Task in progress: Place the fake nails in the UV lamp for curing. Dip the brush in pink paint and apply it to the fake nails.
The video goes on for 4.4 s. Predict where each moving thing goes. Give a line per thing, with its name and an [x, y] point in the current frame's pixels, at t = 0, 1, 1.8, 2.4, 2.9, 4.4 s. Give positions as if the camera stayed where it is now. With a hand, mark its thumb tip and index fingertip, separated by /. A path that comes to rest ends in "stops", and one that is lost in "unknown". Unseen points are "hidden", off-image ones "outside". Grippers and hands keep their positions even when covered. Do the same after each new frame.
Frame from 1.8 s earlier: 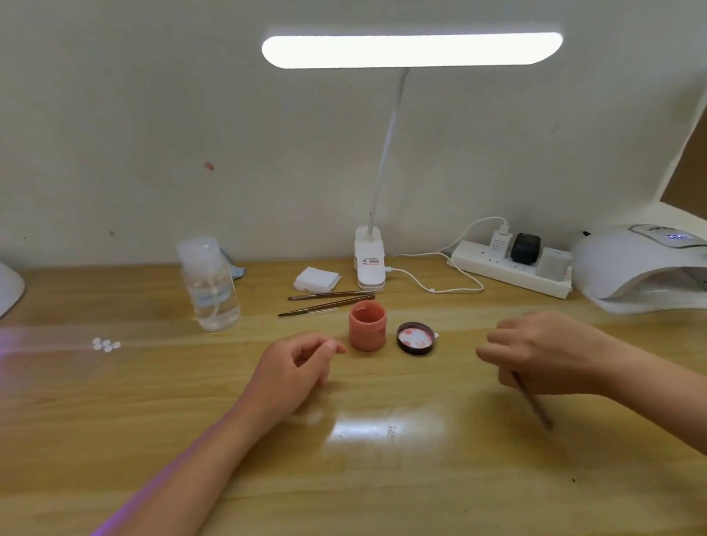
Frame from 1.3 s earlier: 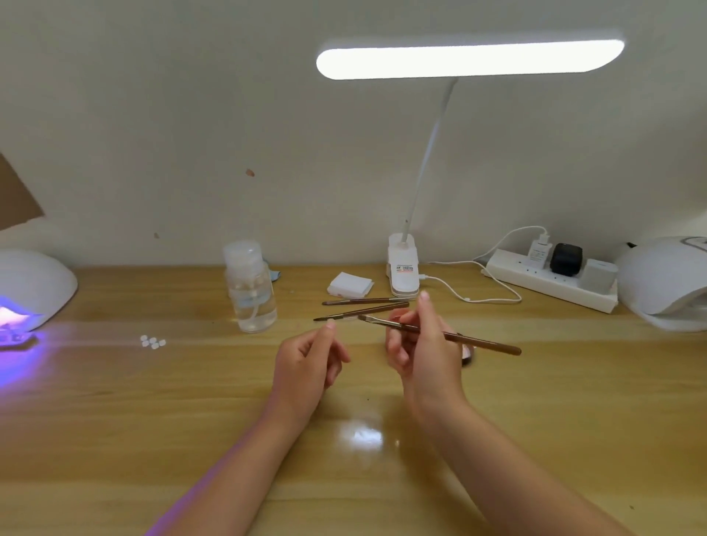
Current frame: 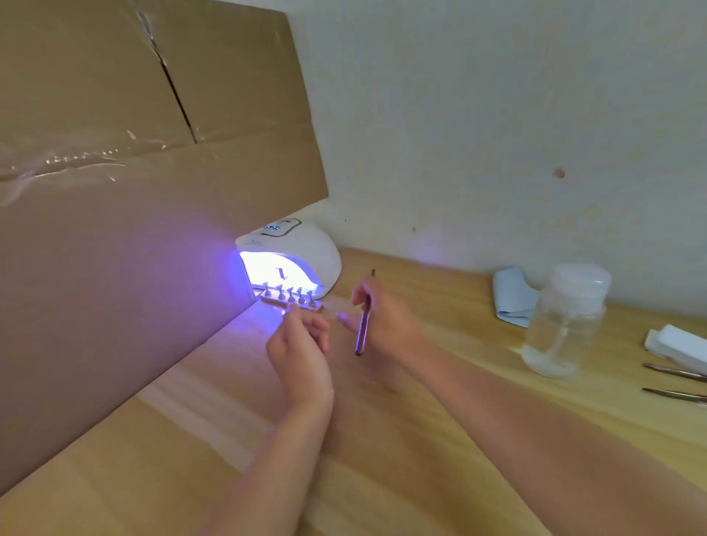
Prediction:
brown nail brush: [366, 315] [574, 419] hidden hidden outside outside
wooden stand with fake nails: [291, 302] [440, 365] outside outside outside outside
fake nail on metal peg: [266, 291] [419, 348] outside outside outside outside
fake nail on metal peg: [281, 293] [445, 355] outside outside outside outside
left hand: [298, 312]/[329, 332] [300, 301]/[315, 299] outside outside outside outside
right hand: [336, 316]/[351, 306] [491, 395]/[550, 391] unknown

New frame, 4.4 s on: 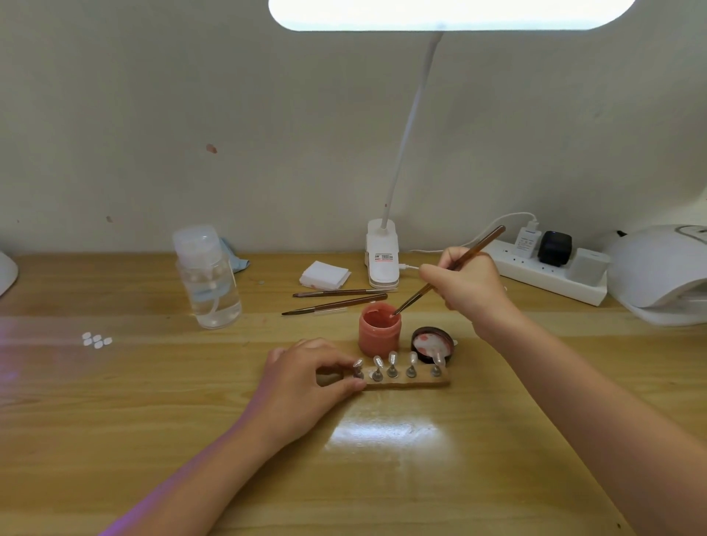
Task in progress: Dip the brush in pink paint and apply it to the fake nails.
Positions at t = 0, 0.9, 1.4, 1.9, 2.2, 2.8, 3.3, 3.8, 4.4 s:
brown nail brush: [449, 271] [462, 268] [465, 275] [457, 278] [488, 277] [512, 355] [499, 420] [480, 429] [476, 427]
fake nail on metal peg: [358, 369] [358, 369] [358, 369] [358, 369] [358, 369] [358, 374] [367, 385] stops
left hand: [370, 382]/[372, 365] [370, 381]/[372, 364] [370, 380]/[371, 362] [368, 377]/[371, 359] [367, 376]/[368, 361] [364, 377]/[369, 369] [366, 388]/[384, 385] [368, 391]/[387, 382] [363, 391]/[383, 378]
right hand: [416, 269]/[438, 277] [433, 268]/[450, 274] [436, 275]/[453, 280] [430, 277]/[448, 283] [453, 270]/[473, 278] [444, 314]/[440, 334] [435, 354]/[414, 370] [398, 373]/[397, 395] [396, 377]/[393, 399]

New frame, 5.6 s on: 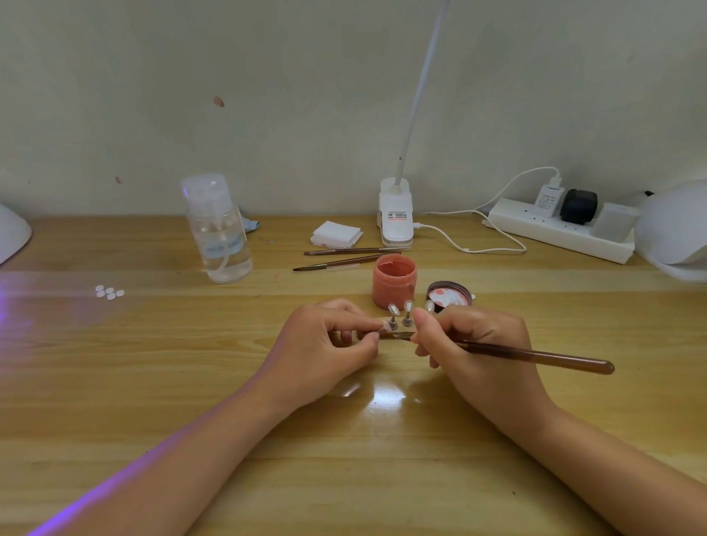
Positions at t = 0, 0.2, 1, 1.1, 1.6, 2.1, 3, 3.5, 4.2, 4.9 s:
brown nail brush: [499, 351] [505, 353] [498, 351] [504, 350] [505, 349] [502, 347] [528, 334] [448, 209] [436, 208] [486, 206]
fake nail on metal peg: [386, 327] [386, 327] [387, 330] [387, 331] [388, 328] [388, 328] [380, 324] [377, 316] stops
left hand: [379, 336]/[400, 321] [380, 337]/[399, 324] [381, 338]/[403, 324] [380, 338]/[402, 324] [383, 337]/[402, 325] [383, 335]/[401, 324] [379, 333]/[391, 324] [377, 320]/[385, 317] stops
right hand: [411, 311]/[414, 345] [422, 305]/[419, 343] [414, 311]/[415, 348] [415, 309]/[415, 347] [423, 300]/[414, 338] [416, 296]/[414, 334] [432, 283]/[434, 285] [390, 204]/[426, 235] [391, 202]/[420, 230] [447, 192]/[468, 220]

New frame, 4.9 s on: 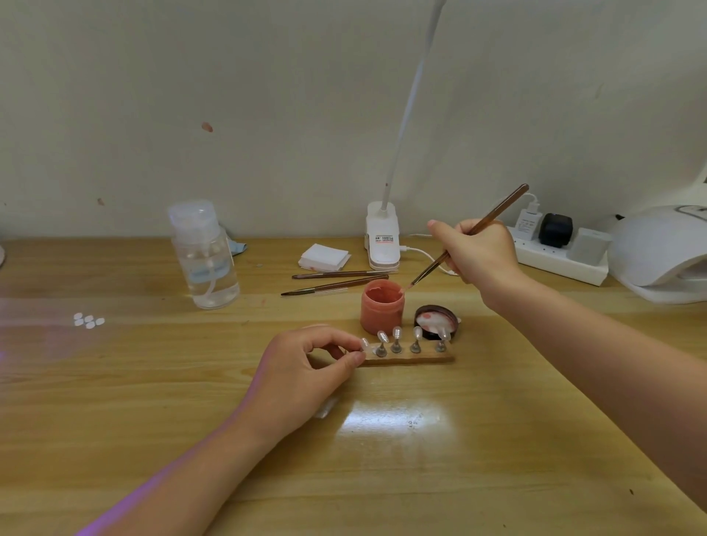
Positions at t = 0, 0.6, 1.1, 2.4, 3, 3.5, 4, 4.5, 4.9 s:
brown nail brush: [470, 234] [479, 381] [466, 372] [482, 370] [469, 373] [472, 370] [489, 368] [477, 375] [480, 381]
right hand: [432, 220]/[453, 249] [398, 322]/[402, 350] [397, 319]/[391, 353] [417, 317]/[404, 358] [405, 319]/[393, 353] [410, 316]/[395, 351] [426, 313]/[409, 353] [417, 317]/[399, 350] [408, 322]/[398, 366]

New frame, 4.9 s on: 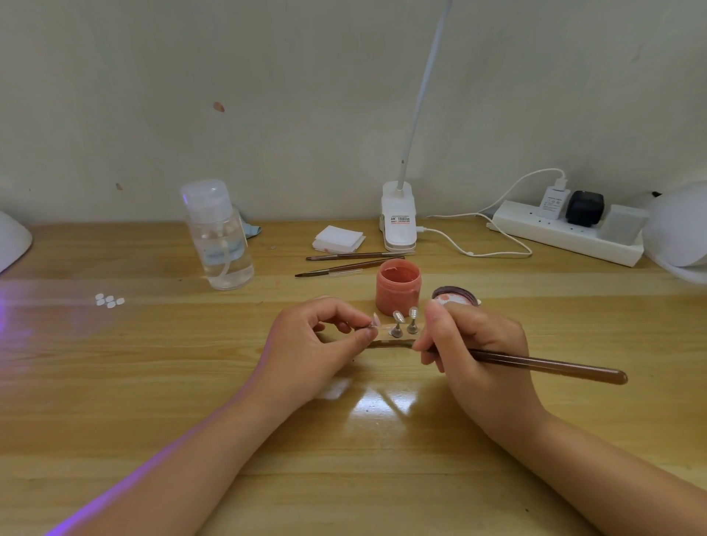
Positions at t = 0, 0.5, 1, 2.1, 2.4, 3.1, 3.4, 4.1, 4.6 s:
brown nail brush: [504, 359] [489, 352] [488, 348] [488, 346] [501, 349] [487, 348] [500, 349] [492, 351] [503, 352]
right hand: [426, 298]/[415, 343] [417, 296]/[407, 334] [421, 296]/[406, 331] [428, 291]/[407, 324] [436, 294]/[414, 337] [424, 292]/[405, 324] [434, 294]/[413, 340] [430, 291]/[410, 331] [437, 294]/[417, 337]

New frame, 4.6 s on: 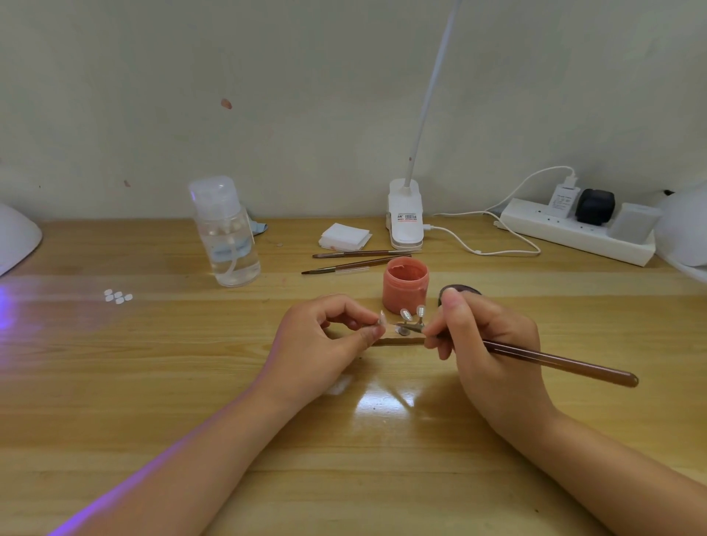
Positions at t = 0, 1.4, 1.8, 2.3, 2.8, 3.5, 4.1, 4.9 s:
brown nail brush: [514, 351] [550, 327] [550, 322] [547, 321] [549, 320] [490, 209] [440, 226] [482, 215]
fake nail on metal peg: [404, 323] [404, 323] [404, 323] [404, 323] [406, 320] [380, 282] [383, 283] [387, 286]
left hand: [385, 328]/[387, 324] [383, 320]/[388, 321] [388, 325]/[391, 322] [407, 333]/[404, 314] [417, 325]/[416, 324] [395, 285]/[389, 284] [392, 291]/[394, 281] [394, 295]/[398, 285]
right hand: [446, 291]/[425, 336] [495, 264]/[465, 304] [496, 263]/[468, 302] [494, 264]/[467, 300] [494, 262]/[469, 299] [418, 206]/[442, 224] [388, 247]/[417, 254] [435, 224]/[458, 231]

